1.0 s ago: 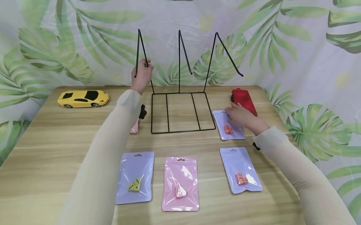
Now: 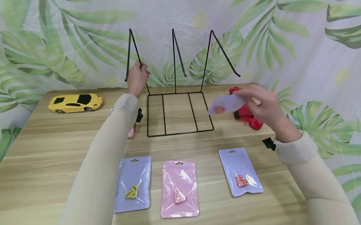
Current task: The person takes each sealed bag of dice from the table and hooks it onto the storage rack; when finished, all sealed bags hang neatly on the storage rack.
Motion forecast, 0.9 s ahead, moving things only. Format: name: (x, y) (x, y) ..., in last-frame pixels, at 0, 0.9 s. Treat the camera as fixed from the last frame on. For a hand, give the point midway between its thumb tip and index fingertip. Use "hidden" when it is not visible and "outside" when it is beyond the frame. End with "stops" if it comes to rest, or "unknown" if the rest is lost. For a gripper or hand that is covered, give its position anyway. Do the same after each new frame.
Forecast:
purple bag of red dice: (226, 104) (212, 66)
right hand: (231, 96) (220, 52)

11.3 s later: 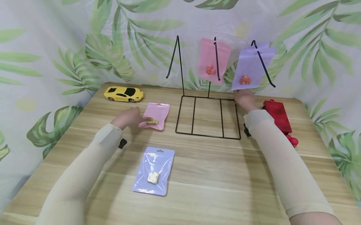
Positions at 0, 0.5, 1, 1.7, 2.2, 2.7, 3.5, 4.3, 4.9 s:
pink bag of yellow dice: (156, 116) (158, 115) (150, 101) (161, 100) (163, 85) (170, 61) stops
left hand: (140, 118) (146, 119) (137, 107) (150, 106) (154, 87) (162, 67) (149, 99) (144, 155) (149, 148)
right hand: (230, 88) (229, 89) (229, 89) (229, 96) (226, 95) (226, 93) stops

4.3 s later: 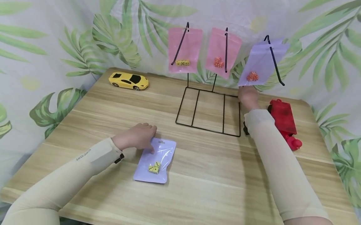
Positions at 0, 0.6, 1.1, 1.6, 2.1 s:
purple bag of yellow dice: (155, 161) (159, 156) (165, 112) (171, 85) hidden
left hand: (147, 145) (153, 139) (154, 95) (156, 63) unknown

